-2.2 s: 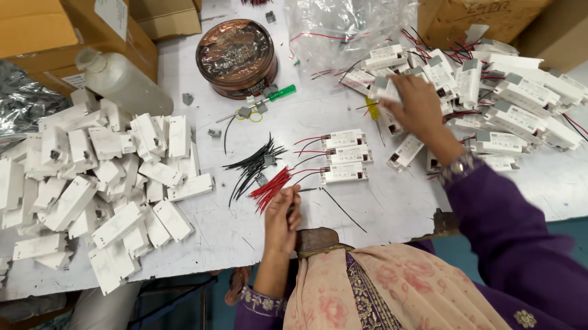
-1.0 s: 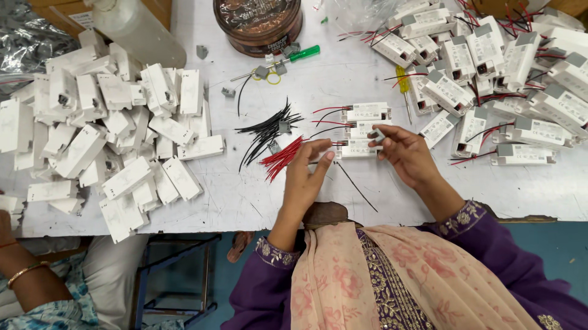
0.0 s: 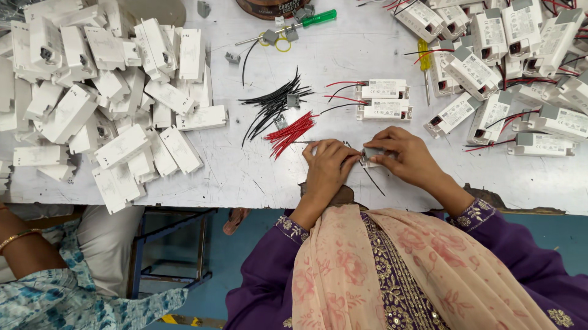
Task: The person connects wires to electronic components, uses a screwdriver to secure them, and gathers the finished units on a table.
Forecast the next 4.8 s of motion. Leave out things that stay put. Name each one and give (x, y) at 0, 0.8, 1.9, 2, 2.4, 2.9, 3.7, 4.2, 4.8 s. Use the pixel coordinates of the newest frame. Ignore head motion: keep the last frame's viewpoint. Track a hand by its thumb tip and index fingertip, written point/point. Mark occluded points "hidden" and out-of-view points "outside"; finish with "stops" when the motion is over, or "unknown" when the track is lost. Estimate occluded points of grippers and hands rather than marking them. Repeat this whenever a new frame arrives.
white LED driver with red and black wires: (379, 159) (378, 157) (365, 150) (366, 151) (367, 150) (367, 151) (374, 152) (375, 155) (393, 130)
small gray plastic cap: (372, 152) (371, 150) (351, 156) (352, 157) (353, 154) (353, 156) (360, 157) (361, 156) (386, 128)
left hand: (358, 159)/(356, 154) (359, 157)/(355, 154) (366, 163)/(356, 140) (366, 164)/(358, 141) (364, 161)/(357, 142) (359, 161)/(356, 144) (371, 162)/(360, 146) (369, 161)/(360, 151) (367, 142)/(366, 135)
right hand: (373, 159)/(367, 145) (370, 162)/(370, 147) (358, 164)/(362, 143) (358, 163)/(362, 143) (357, 160)/(363, 142) (357, 155)/(363, 145) (364, 162)/(367, 144) (362, 161)/(368, 147) (404, 137)/(406, 111)

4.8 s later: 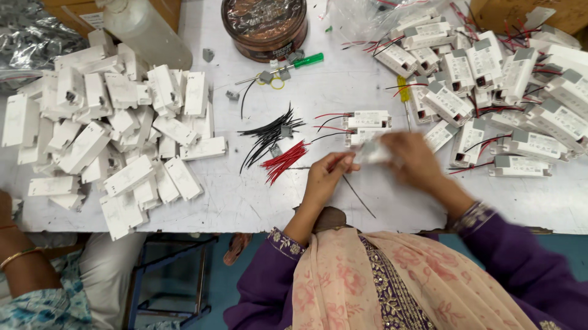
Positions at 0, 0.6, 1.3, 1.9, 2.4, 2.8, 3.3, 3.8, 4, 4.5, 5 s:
white LED driver with red and black wires: (375, 152) (434, 58) (428, 64) stops
white LED driver with red and black wires: (366, 136) (366, 136) (366, 167) (363, 181) (358, 180) (348, 182) (347, 181) (347, 181) (343, 175) (349, 177) (350, 172)
white LED driver with red and black wires: (368, 119) (368, 119) (367, 148) (361, 160) (351, 155) stops
small gray plastic cap: (367, 148) (387, 104) (412, 53) stops
small gray plastic cap: (266, 77) (266, 77) (285, 84) (305, 92) (356, 159) (340, 177) (338, 176) (339, 177) (333, 173) (343, 181) (343, 175)
left hand: (351, 162)/(351, 156) (290, 160)/(292, 154) (293, 79)/(286, 63) (307, 97)/(304, 91) (347, 168)/(343, 160) (329, 183)/(328, 179) (331, 182)/(329, 179) (331, 183)/(330, 179) (329, 182)/(330, 178) (347, 194)/(340, 173) (344, 190)/(340, 175)
right hand: (385, 158)/(384, 134) (404, 96)/(411, 77) (371, 178)/(367, 159) (373, 179)/(367, 164) (365, 170)/(359, 154) (346, 185)/(339, 171) (343, 186)/(338, 174) (344, 190)/(342, 177) (341, 188)/(336, 170) (347, 191)/(348, 174) (344, 185)/(350, 175)

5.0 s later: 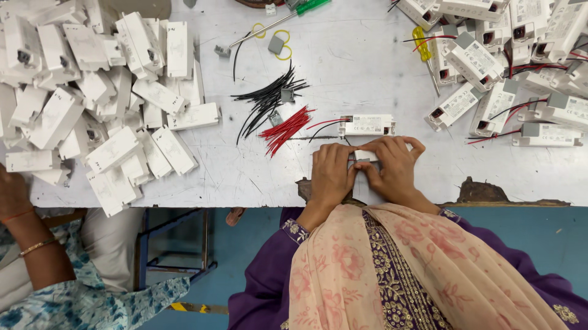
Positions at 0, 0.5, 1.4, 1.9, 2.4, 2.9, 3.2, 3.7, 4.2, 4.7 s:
white LED driver with red and black wires: (367, 155) (364, 149) outside outside stops
white LED driver with red and black wires: (368, 125) (368, 125) (368, 125) (369, 132) (369, 138) (375, 148) (380, 144) (379, 142) (376, 140) (384, 141)
small gray plastic cap: (360, 160) (348, 150) (421, 44) outside stops
small gray plastic cap: (277, 45) (277, 45) (277, 45) (272, 35) (365, 120) (371, 141) (375, 125) (361, 105) outside outside
small gray plastic cap: (287, 95) (287, 95) (287, 95) (287, 95) (287, 95) (287, 95) (287, 95) (287, 95) (287, 95) (330, 72)
left hand: (357, 164)/(353, 148) (362, 160)/(353, 146) (353, 160)/(353, 152) (357, 160)/(356, 155) (350, 138)/(349, 131) (353, 152)/(352, 147) (355, 151)/(354, 146) (347, 151)/(345, 146) (351, 147)/(348, 143) (352, 147)/(349, 143)
right hand: (357, 161)/(365, 149) (360, 166)/(367, 142) outside (271, 42)/(267, 21) (372, 128)/(365, 111) (374, 148)/(365, 132) (385, 129)/(375, 117) (366, 109)/(359, 100) (300, 75)/(296, 61) (334, 80)/(335, 62)

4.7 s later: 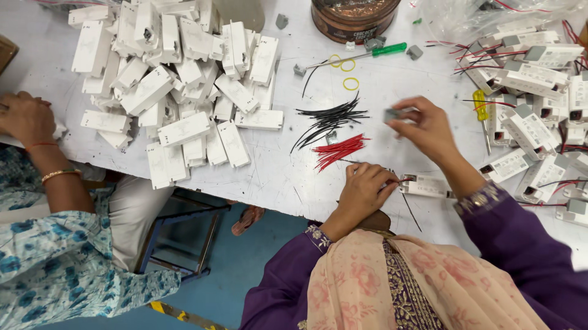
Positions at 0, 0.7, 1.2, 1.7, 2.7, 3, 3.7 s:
small gray plastic cap: (392, 116) (448, 145) (416, 185) (411, 186) (410, 185) (411, 197) (412, 194)
left hand: (397, 185)/(395, 180) (396, 190)/(395, 185) (397, 191)/(395, 186) (395, 191)/(395, 186) (398, 188)/(398, 186) (404, 205)/(404, 189) (417, 201)/(412, 186)
right hand: (393, 124)/(397, 108) (445, 149)/(447, 139) (411, 193)/(410, 175) (405, 197)/(407, 181) (412, 190)/(412, 173) (416, 199)/(414, 184) (413, 201)/(419, 184)

